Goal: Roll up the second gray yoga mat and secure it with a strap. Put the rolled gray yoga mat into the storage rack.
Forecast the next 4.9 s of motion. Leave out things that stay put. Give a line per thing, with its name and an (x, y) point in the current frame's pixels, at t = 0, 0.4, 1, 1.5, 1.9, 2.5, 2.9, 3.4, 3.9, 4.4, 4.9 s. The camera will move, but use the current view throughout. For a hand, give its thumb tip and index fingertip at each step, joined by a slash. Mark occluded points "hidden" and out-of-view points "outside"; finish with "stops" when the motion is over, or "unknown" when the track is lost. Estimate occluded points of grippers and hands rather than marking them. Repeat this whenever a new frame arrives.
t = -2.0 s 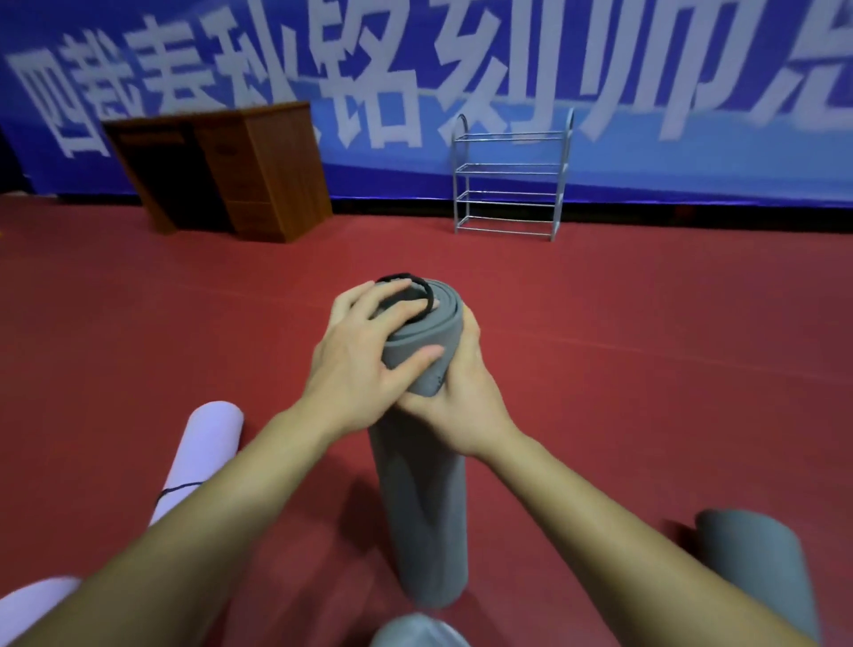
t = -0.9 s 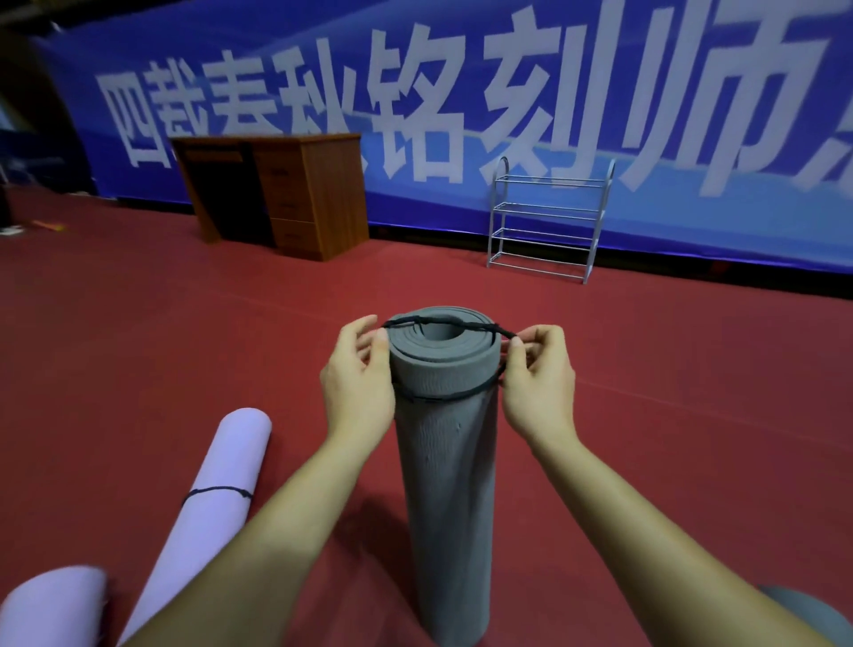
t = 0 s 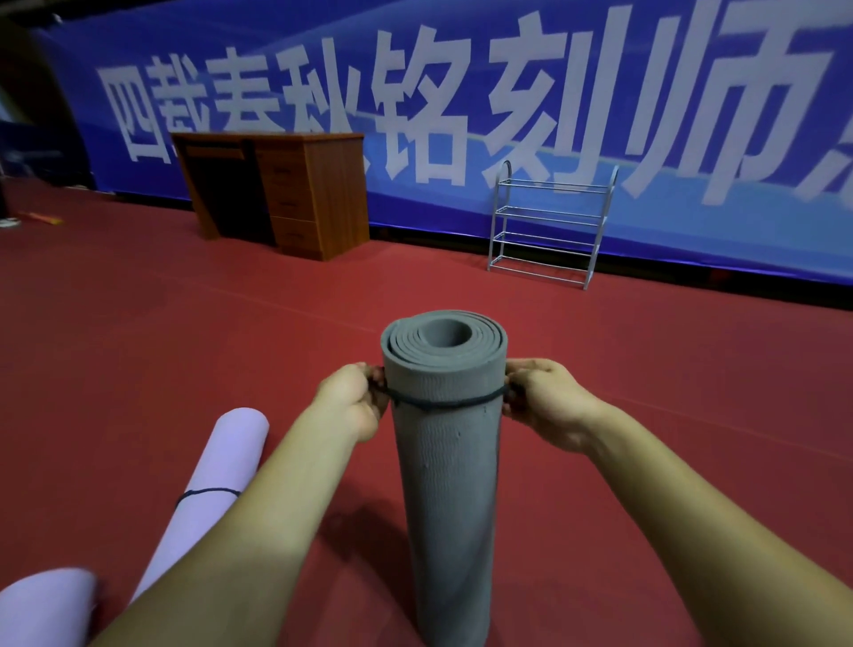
gray yoga mat: (449, 474) (455, 470) (463, 466) (513, 485) outside outside outside (525, 474) (438, 23) outside outside
gray yoga mat: (835, 642) (835, 642) (835, 642) (835, 642) (835, 642) outside outside (633, 397) outside outside outside
black elastic strap: (448, 402) (455, 463) (460, 534) (515, 534) (629, 636) outside outside (551, 485) outside outside outside
left hand: (373, 375)/(372, 361) (427, 453)/(409, 393) (450, 534)/(435, 474) (514, 532)/(490, 474) (647, 619)/(590, 569) outside/(613, 609) outside/(596, 596) (571, 463)/(501, 380) outside outside outside
right hand: (506, 384)/(470, 373) (482, 435)/(470, 407) (464, 532)/(482, 487) (518, 516)/(541, 484) (649, 621)/(655, 637) outside outside (630, 484)/(703, 479) outside outside outside

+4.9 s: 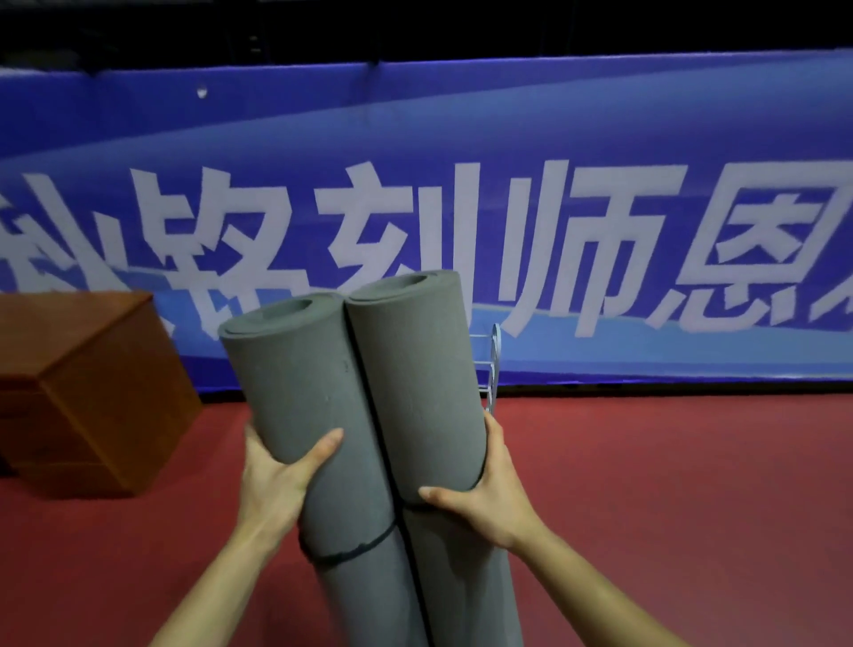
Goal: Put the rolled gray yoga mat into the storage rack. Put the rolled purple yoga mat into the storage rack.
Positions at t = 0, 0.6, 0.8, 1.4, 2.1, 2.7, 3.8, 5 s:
gray yoga mat: (336, 494) (389, 268) (387, 241) (381, 219) (387, 275) (396, 311) (395, 283) (425, 411)
gray yoga mat: (440, 474) (430, 254) (419, 227) (407, 210) (412, 283) (415, 318) (410, 279) (457, 413)
black elastic strap: (350, 551) (393, 310) (391, 278) (385, 242) (393, 303) (400, 338) hidden hidden
left hand: (340, 436)/(281, 401) (393, 264)/(370, 251) (388, 226)/(359, 222) (387, 214)/(372, 207) (395, 292)/(378, 291) (405, 335)/(383, 316) (405, 290)/(398, 287) outside
right hand: (420, 495)/(474, 403) (425, 266)/(461, 245) (416, 246)/(448, 222) (408, 226)/(437, 208) (410, 305)/(431, 295) (412, 335)/(437, 321) (408, 292)/(415, 290) outside

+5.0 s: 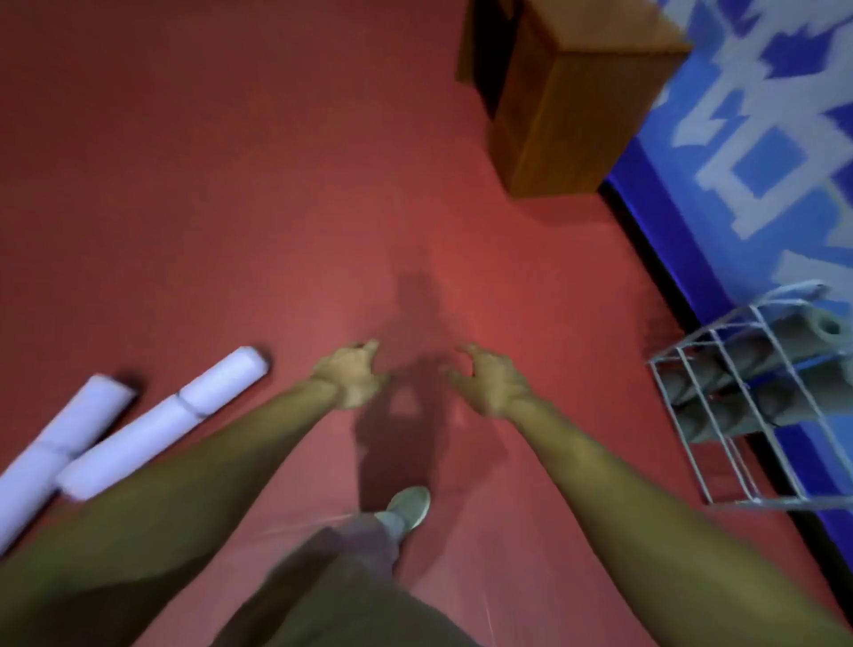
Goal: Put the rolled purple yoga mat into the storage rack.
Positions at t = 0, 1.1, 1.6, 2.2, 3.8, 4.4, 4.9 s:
purple yoga mat: (167, 422) (167, 422) (167, 422) (190, 416) hidden (125, 283) (139, 314)
purple yoga mat: (51, 456) (51, 456) (51, 456) (58, 454) hidden (43, 299) (88, 283)
left hand: (395, 370)/(377, 342) outside (28, 351)/(22, 344) (128, 394)/(104, 365) unknown
right hand: (441, 371)/(457, 352) outside (47, 350)/(100, 352) (199, 369)/(236, 357) unknown

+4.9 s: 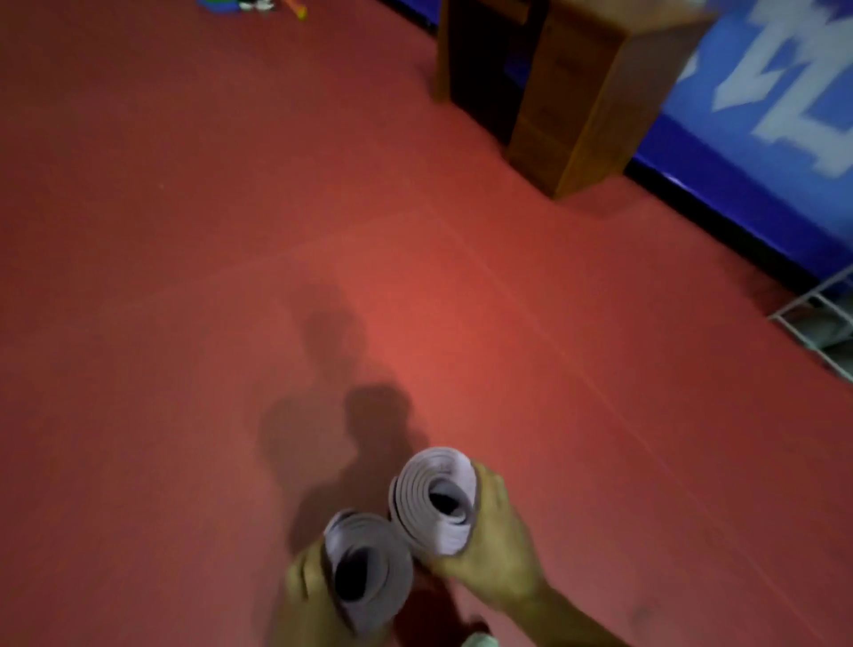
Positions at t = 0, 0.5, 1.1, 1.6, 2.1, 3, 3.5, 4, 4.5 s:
purple yoga mat: (435, 504) (804, 405) outside outside outside outside outside outside outside
purple yoga mat: (433, 499) (682, 421) outside outside outside outside outside outside outside
right hand: (417, 552)/(461, 459) (852, 382)/outside outside outside outside outside outside outside outside

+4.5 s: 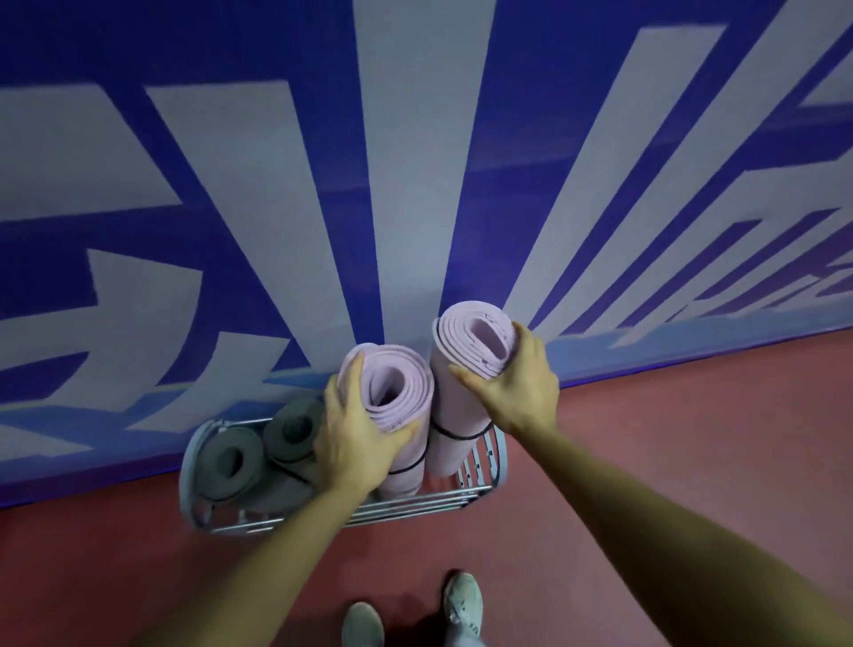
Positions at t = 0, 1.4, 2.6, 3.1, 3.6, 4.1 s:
gray yoga mat: (296, 440) (296, 440) (296, 440) (324, 457) (315, 461) (324, 456)
purple yoga mat: (465, 387) (445, 432) (456, 439) stops
purple yoga mat: (395, 416) (388, 442) (385, 447) stops
left hand: (421, 419)/(362, 349) (414, 460)/(368, 417) (382, 445)/(358, 415) (349, 479)/(335, 421) (346, 471)/(321, 422) (354, 462)/(331, 421)
right hand: (450, 367)/(506, 325) (417, 461)/(461, 410) (381, 511)/(384, 426) (369, 471)/(376, 406) (369, 467)/(395, 421) (355, 478)/(387, 416)

